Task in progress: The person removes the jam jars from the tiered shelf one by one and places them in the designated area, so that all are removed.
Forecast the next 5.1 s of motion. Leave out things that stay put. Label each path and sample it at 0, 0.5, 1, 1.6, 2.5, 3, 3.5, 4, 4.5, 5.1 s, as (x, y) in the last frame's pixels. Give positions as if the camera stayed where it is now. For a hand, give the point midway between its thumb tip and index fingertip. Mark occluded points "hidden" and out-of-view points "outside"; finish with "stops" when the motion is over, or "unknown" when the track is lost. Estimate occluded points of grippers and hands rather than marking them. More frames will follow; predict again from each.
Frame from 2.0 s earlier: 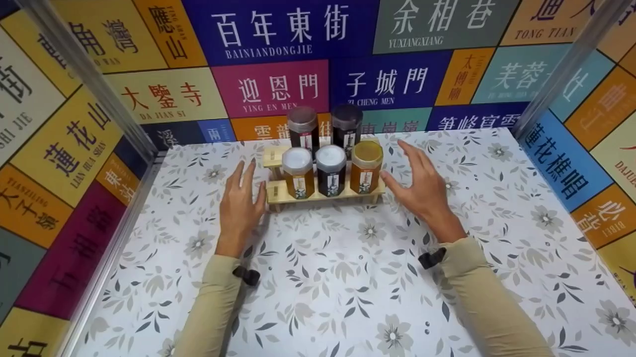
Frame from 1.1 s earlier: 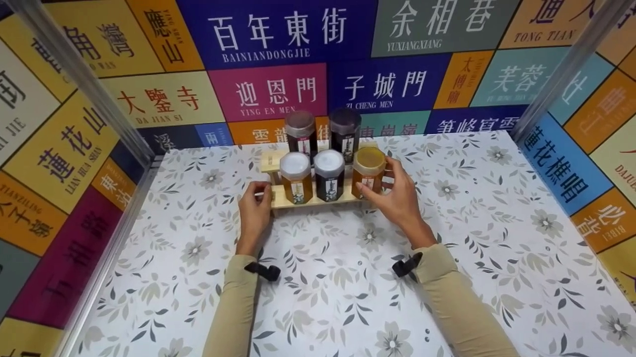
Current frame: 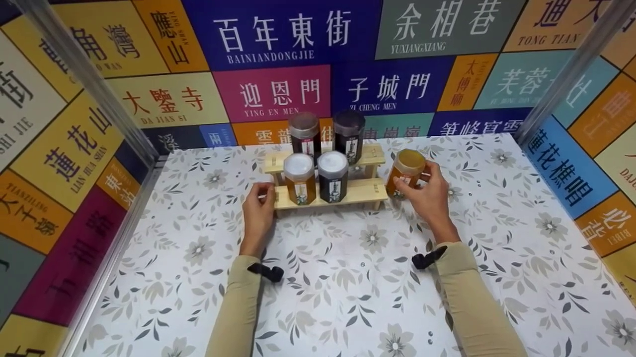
amber jam jar with yellow lid: (405, 173) (398, 163) (396, 157) stops
dark jam jar with white lid: (333, 178) (333, 178) (333, 178) (333, 178) (333, 176) (337, 180) (361, 185) (394, 175) (424, 177) (425, 166)
right hand: (413, 165) (405, 159) (403, 152) (407, 147) (343, 170) (345, 173) (369, 179) (402, 169) (432, 167) (433, 158)

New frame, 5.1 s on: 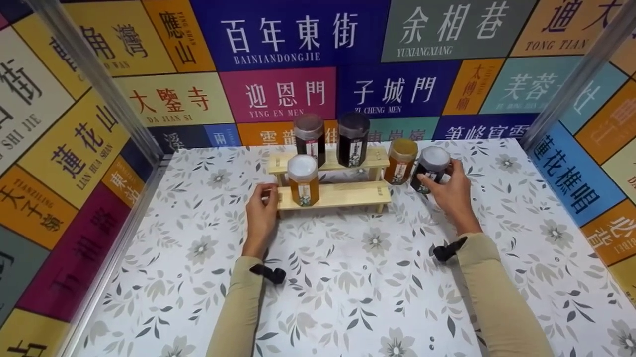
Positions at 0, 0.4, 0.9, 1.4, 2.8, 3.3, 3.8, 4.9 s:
amber jam jar with white lid: (304, 179) (304, 179) (304, 179) (304, 179) (313, 187) (348, 184) (400, 180) (458, 179)
right hand: (438, 162) (436, 157) (444, 149) (387, 155) (320, 186) (355, 184) (407, 176) (466, 173)

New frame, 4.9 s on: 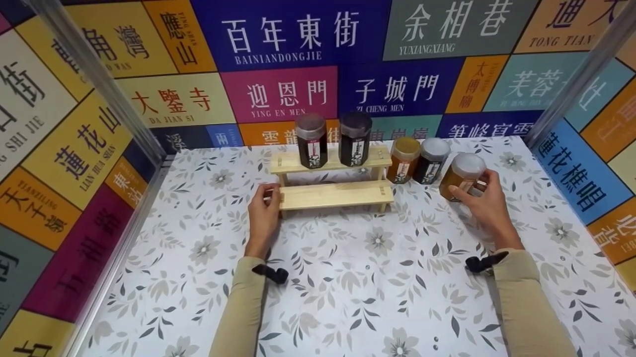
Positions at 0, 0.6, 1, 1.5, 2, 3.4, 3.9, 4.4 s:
amber jam jar with white lid: (461, 178) (460, 162) stops
dark purple jam jar: (355, 139) (355, 139) (355, 139) (355, 139) (355, 139) (356, 142) (381, 159) (421, 176)
right hand: (470, 172) (465, 161) (463, 162) (470, 156) (453, 133) (364, 143) (385, 159) (426, 176)

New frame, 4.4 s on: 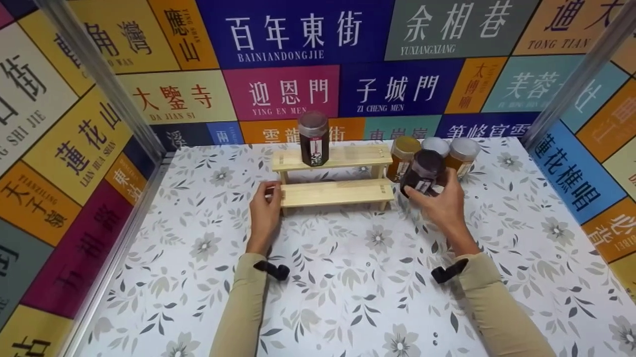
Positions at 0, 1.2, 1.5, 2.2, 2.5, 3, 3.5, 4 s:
right hand: (426, 175) (429, 180) (428, 179) (434, 162) (424, 155) (364, 159) (332, 146) (325, 139)

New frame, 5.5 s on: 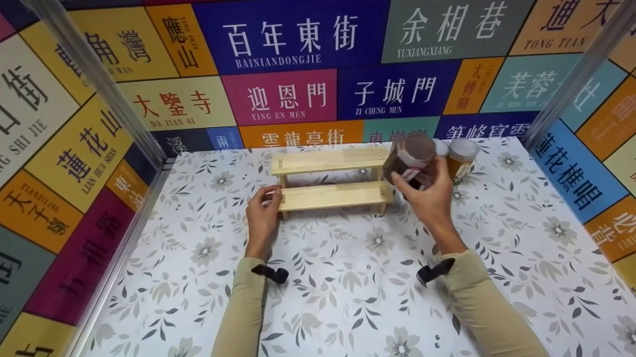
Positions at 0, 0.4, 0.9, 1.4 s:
dark red jam jar: (408, 162) (456, 150) (467, 168) (454, 182)
right hand: (413, 160) (461, 152) (472, 164) (461, 177)

